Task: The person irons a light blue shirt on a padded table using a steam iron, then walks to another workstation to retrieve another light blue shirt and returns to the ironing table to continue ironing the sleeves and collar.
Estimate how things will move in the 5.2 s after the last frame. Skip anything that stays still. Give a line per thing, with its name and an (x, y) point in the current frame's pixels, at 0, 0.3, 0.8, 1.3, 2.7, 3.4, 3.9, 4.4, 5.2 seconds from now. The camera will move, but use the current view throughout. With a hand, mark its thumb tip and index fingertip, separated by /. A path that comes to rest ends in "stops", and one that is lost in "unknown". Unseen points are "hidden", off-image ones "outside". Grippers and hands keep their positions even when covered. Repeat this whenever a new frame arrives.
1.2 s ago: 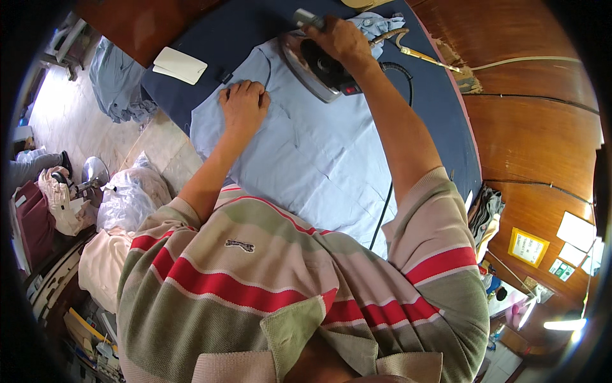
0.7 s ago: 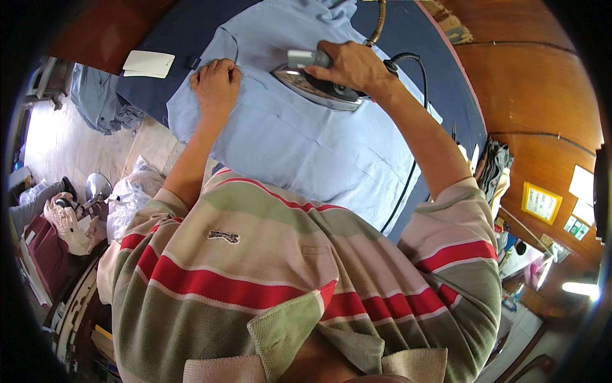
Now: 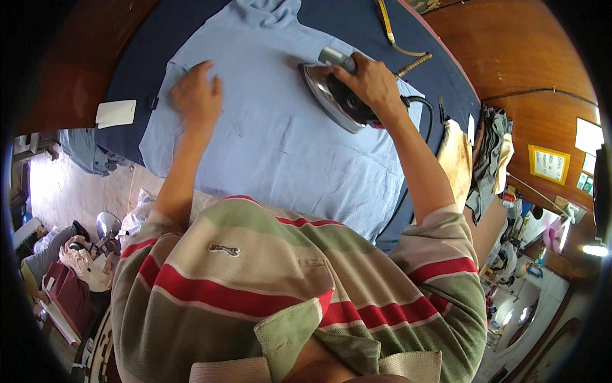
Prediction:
steam iron: (340, 96) (348, 57) (333, 40) (391, 109) (385, 136) (431, 115) (366, 59) (333, 89) (455, 164)
light blue shirt: (277, 134) (289, 119) (289, 124) (292, 130) stops
left hand: (217, 75)/(215, 64) (287, 25)/(300, 17) (278, 4)/outside (299, 47)/(303, 28) (220, 53)/(226, 30) (199, 56)/(201, 37) (277, 30)/(289, 16) (280, 26)/(290, 12) (308, 132)/(315, 106)
right hand: (336, 68)/(355, 68) (342, 26)/(357, 31) (313, 13)/(331, 13) (394, 87)/(405, 91) (387, 126)/(400, 120) (436, 95)/(442, 98) (353, 39)/(366, 37) (323, 75)/(337, 61) (469, 140)/(477, 136)

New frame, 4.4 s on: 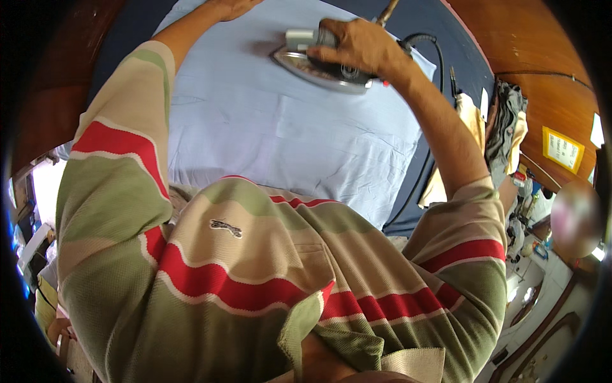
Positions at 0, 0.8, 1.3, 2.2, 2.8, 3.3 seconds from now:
steam iron: (325, 65) (467, 145) (466, 161) (471, 171) (471, 171) (470, 163)
light blue shirt: (287, 120) (287, 120) (286, 101) (282, 97) (293, 90) (298, 87)
left hand: outside (303, 110)/(309, 82) (176, 28)/(166, 18) outside (151, 97)/(146, 96) (154, 82)/(146, 81)
right hand: (314, 48)/(330, 30) (484, 119)/(491, 114) (473, 113)/(484, 105) (428, 83)/(441, 71) (386, 156)/(400, 138) (479, 152)/(498, 150)

